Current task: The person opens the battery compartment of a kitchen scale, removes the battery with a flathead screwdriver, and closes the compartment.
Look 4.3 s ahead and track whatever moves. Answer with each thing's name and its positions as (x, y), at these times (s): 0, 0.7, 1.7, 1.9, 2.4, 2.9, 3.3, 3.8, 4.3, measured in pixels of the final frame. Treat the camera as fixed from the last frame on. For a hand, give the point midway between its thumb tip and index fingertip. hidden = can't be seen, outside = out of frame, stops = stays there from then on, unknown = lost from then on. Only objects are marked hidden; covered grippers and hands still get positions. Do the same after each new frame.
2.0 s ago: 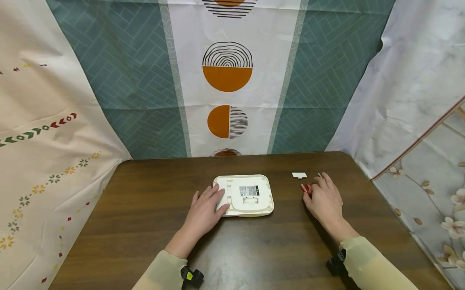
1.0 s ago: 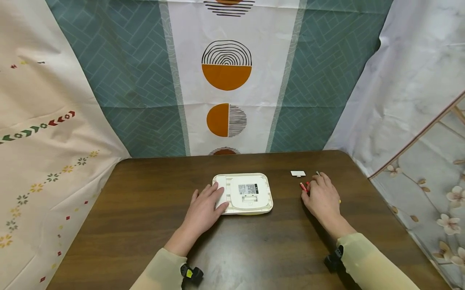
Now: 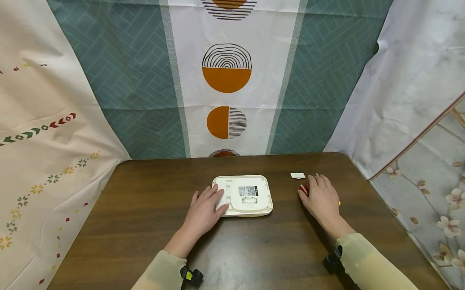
small white battery cover: (298, 176) (298, 176) (298, 176) (298, 176) (297, 175) (297, 175) (296, 175) (292, 177) (285, 183)
right hand: (304, 185) (300, 180) (299, 179) (298, 180) (297, 179) (297, 178) (296, 178) (292, 180) (285, 185)

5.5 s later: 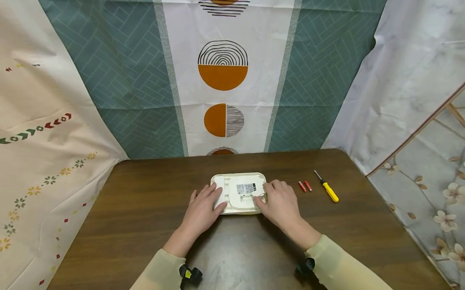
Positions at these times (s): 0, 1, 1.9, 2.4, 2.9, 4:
small white battery cover: (259, 193) (250, 196) (248, 195) stops
right hand: (258, 194) (252, 199) (251, 203) (248, 200) stops

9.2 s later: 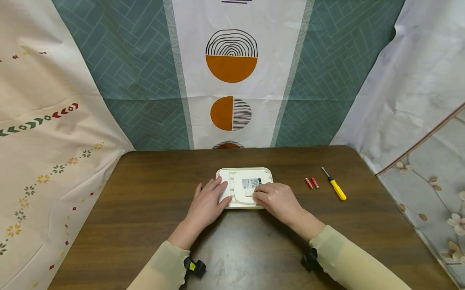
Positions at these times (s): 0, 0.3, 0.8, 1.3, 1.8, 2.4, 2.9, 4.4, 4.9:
right hand: (253, 198) (252, 198) (253, 198) (254, 198) (254, 198) (251, 202) (252, 204) (264, 194) (263, 196)

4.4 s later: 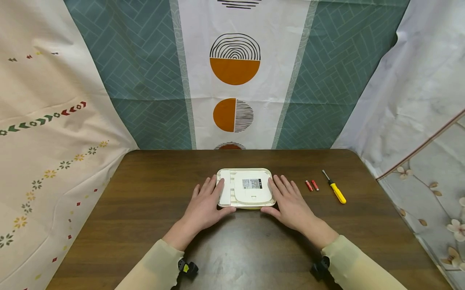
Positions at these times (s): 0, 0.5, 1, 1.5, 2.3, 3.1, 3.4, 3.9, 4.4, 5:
yellow and white kitchen scale: (246, 188) (246, 188) (246, 188) (245, 189) (247, 187) (250, 186) (251, 185) (252, 183) (251, 179) (248, 171)
small white battery cover: (253, 194) (253, 194) (253, 194) (253, 194) (255, 189) (257, 187) (258, 185) hidden hidden hidden
left hand: (226, 194) (226, 196) (226, 196) (226, 196) (230, 193) (233, 191) (235, 191) (236, 190) (234, 186) (229, 178)
right hand: (264, 195) (263, 196) (263, 197) (263, 197) (266, 192) (268, 188) (268, 187) (272, 179) (274, 173) (273, 171)

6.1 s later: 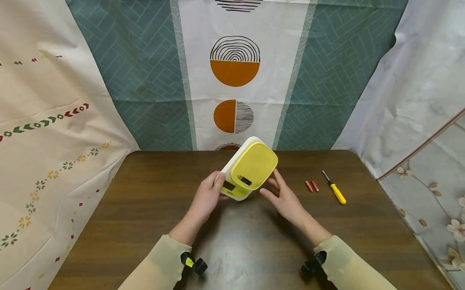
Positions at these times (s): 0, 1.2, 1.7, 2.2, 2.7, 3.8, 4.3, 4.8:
yellow and white kitchen scale: (247, 169) (247, 173) (247, 176) (245, 178) (244, 182) (243, 186) stops
left hand: (225, 175) (225, 170) (225, 171) (225, 176) (223, 181) (224, 187) (223, 187) unknown

